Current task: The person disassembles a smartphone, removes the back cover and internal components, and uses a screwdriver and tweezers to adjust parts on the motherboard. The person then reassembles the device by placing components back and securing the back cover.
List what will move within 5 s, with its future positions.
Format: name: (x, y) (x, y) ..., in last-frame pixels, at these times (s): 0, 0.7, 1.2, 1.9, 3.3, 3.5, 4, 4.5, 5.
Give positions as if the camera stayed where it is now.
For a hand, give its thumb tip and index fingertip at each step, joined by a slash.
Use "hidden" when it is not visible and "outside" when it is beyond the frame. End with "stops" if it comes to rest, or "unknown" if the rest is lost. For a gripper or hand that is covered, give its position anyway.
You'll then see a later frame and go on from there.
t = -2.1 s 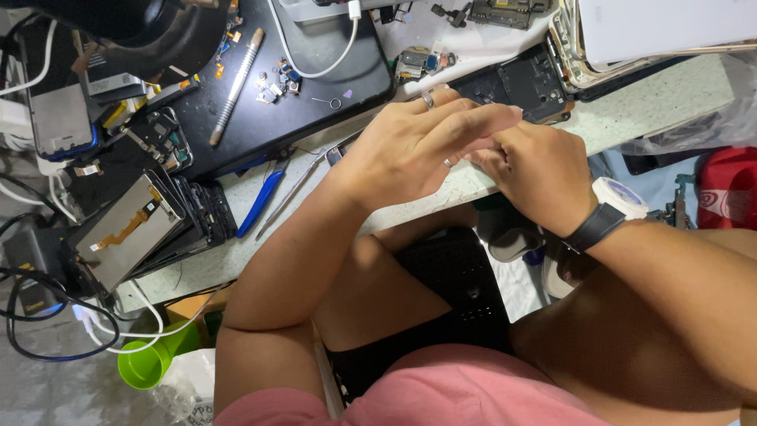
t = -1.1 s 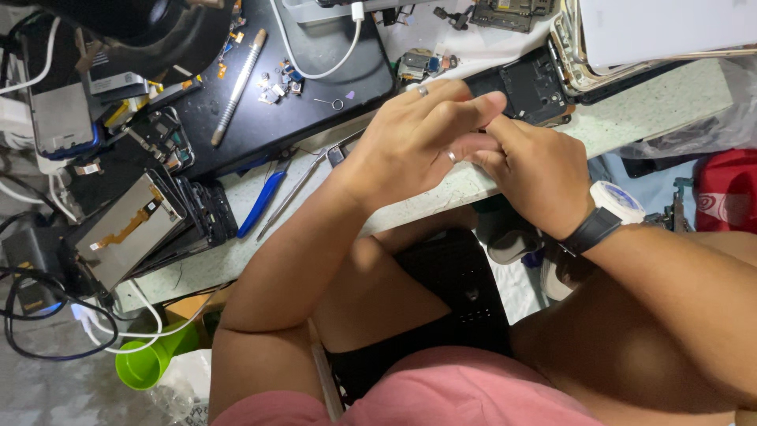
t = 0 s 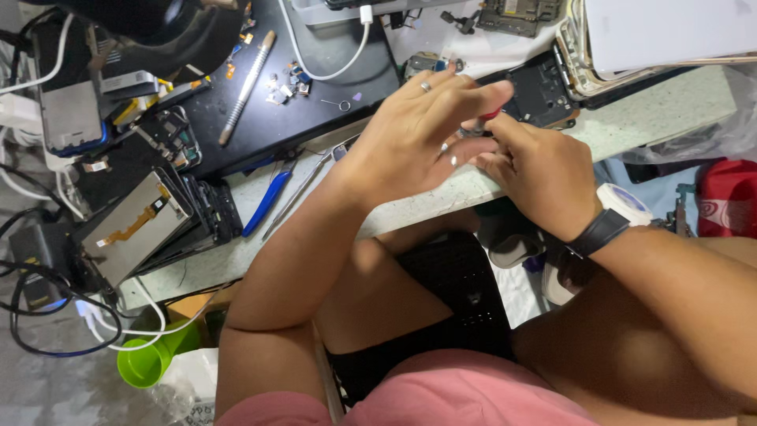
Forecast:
red-capped precision screwdriver: (487, 118) (497, 135) (490, 117) (485, 115) (439, 79) (444, 78) (393, 55) (375, 50) (373, 50)
opened smartphone with copper-shielded motherboard: (347, 149) (347, 149) (347, 149) (347, 149) (347, 149) (347, 149) (414, 145) (409, 143) (406, 142)
left hand: (486, 149)/(499, 93) (491, 145)/(512, 100) (486, 138)/(493, 93) (494, 140)/(495, 80) (463, 83)/(423, 36) (465, 82)/(432, 37) (414, 39)/(374, 7) (396, 34)/outside (399, 36)/outside
right hand: (473, 159)/(484, 128) (477, 158)/(497, 142) (473, 158)/(494, 138) (473, 156)/(482, 122) (485, 136)/(486, 129) (488, 132)/(494, 126) (476, 140)/(484, 114) (464, 155)/(469, 83) (462, 154)/(457, 89)

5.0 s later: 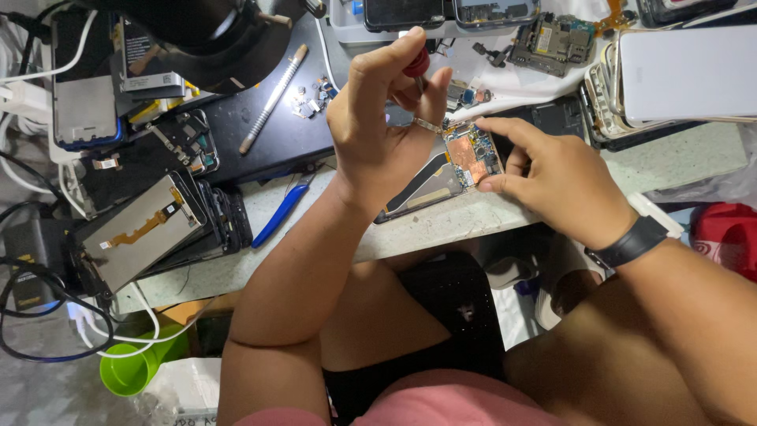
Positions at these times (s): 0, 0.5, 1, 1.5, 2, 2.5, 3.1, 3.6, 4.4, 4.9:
red-capped precision screwdriver: (422, 84) (415, 82) (421, 82) (413, 73) (363, 160) (308, 213) (320, 235) (324, 229) (315, 215) (315, 215)
metal tweezers: (316, 208) (316, 208) (316, 208) (316, 208) (316, 208) (316, 208) (316, 208) (316, 208) (313, 177) (329, 189)
opened smartphone with copper-shielded motherboard: (435, 173) (432, 173) (435, 175) (431, 171) (422, 180) (413, 175) (427, 184) (428, 180) stops
left hand: (447, 73)/(415, 35) (446, 73)/(413, 34) (449, 73)/(416, 36) (447, 72)/(405, 19) (368, 150)/(346, 152) (309, 231)/(292, 238) (330, 244)/(323, 246) (326, 212)/(322, 204) (306, 196)/(308, 165) (331, 201)/(322, 188)
right hand: (482, 188)/(483, 124) (479, 186)/(489, 134) (475, 191)/(493, 137) (483, 191)/(494, 136) (477, 193)/(485, 135) (470, 188)/(463, 136) (490, 197)/(487, 147) (487, 197)/(487, 146) (487, 195)/(482, 145) (487, 197)/(488, 121)

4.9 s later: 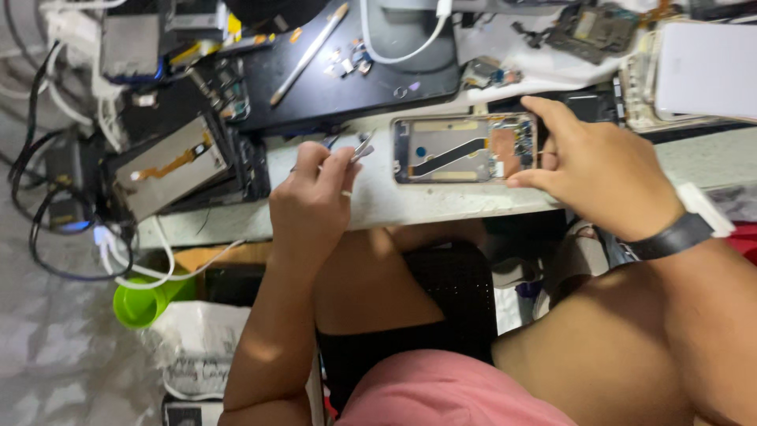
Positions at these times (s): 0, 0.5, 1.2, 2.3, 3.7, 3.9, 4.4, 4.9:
metal tweezers: (361, 147) (422, 141) (525, 133) (528, 138) (520, 143) (495, 128) (443, 98) (440, 100)
left hand: (357, 164)/(350, 149) (489, 156)/(486, 134) (481, 185)/(485, 165) (496, 189)/(489, 164) (479, 189)/(480, 170) (452, 132)/(446, 117) (431, 103)/(411, 96) (432, 105)/(412, 100)
right hand: (514, 183)/(527, 105) (510, 189)/(538, 118) (507, 190)/(535, 118) (506, 190)/(533, 120) (503, 193)/(526, 126) (506, 191)/(527, 111) (517, 138)/(519, 125) (514, 134)/(516, 123)

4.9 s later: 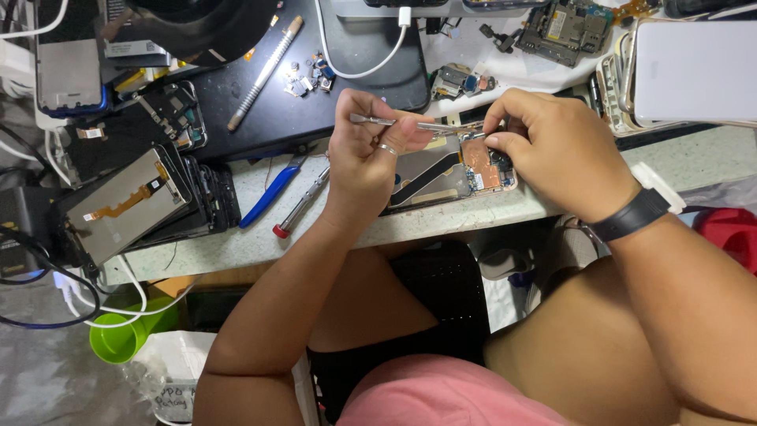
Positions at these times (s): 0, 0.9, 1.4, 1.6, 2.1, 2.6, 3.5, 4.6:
metal tweezers: (412, 125) (414, 125) (415, 126) (411, 124) (415, 123) (417, 129) (435, 132) (439, 131)
left hand: (406, 119)/(386, 114) (408, 120)/(390, 117) (409, 120)/(391, 115) (404, 117)/(382, 114) (406, 118)/(384, 116) (418, 129)/(395, 126) (398, 132)/(414, 124) (401, 139)/(416, 128)

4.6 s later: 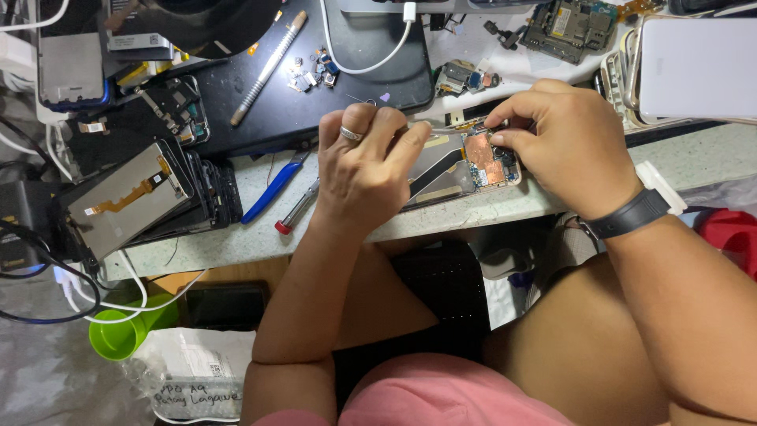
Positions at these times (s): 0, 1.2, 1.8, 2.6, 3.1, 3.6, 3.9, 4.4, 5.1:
metal tweezers: (445, 131) (447, 130) (445, 129) (447, 130) (429, 126) (422, 146) (424, 147) (419, 150) (425, 142)
left hand: (406, 139)/(422, 127) (410, 140)/(425, 121) (396, 144)/(419, 123) (398, 148)/(421, 124) (404, 130)/(407, 121) (399, 154)/(398, 150) (387, 162)/(401, 148) (397, 153)/(400, 150) (407, 158)/(399, 152)
right hand: (498, 136)/(493, 120) (497, 140)/(496, 120) (501, 139)/(498, 115) (499, 142)/(494, 129) (483, 162)/(488, 132) (476, 192)/(485, 125) (475, 196)/(487, 129) (473, 198)/(481, 133) (477, 138)/(469, 128)

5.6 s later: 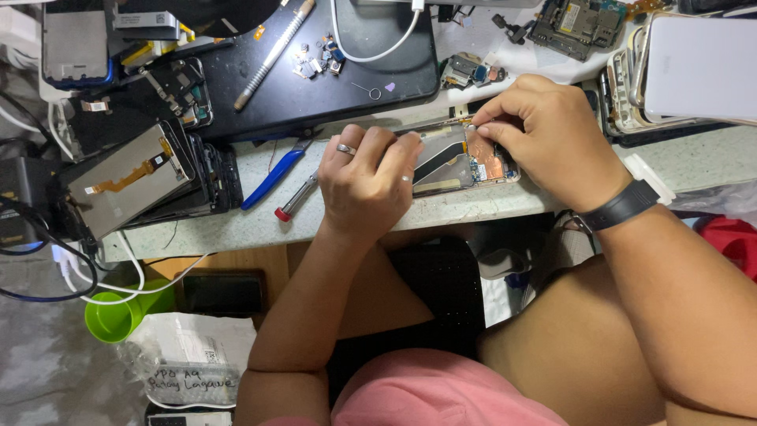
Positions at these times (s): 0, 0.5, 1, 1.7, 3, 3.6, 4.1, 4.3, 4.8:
left hand: (417, 146)/(411, 137) (419, 145)/(416, 136) (401, 142)/(411, 136) (411, 136)/(407, 135) (398, 135)/(409, 136) (410, 130)/(405, 137) (403, 137)/(404, 140) (413, 138)/(412, 140) (412, 142)/(416, 131)

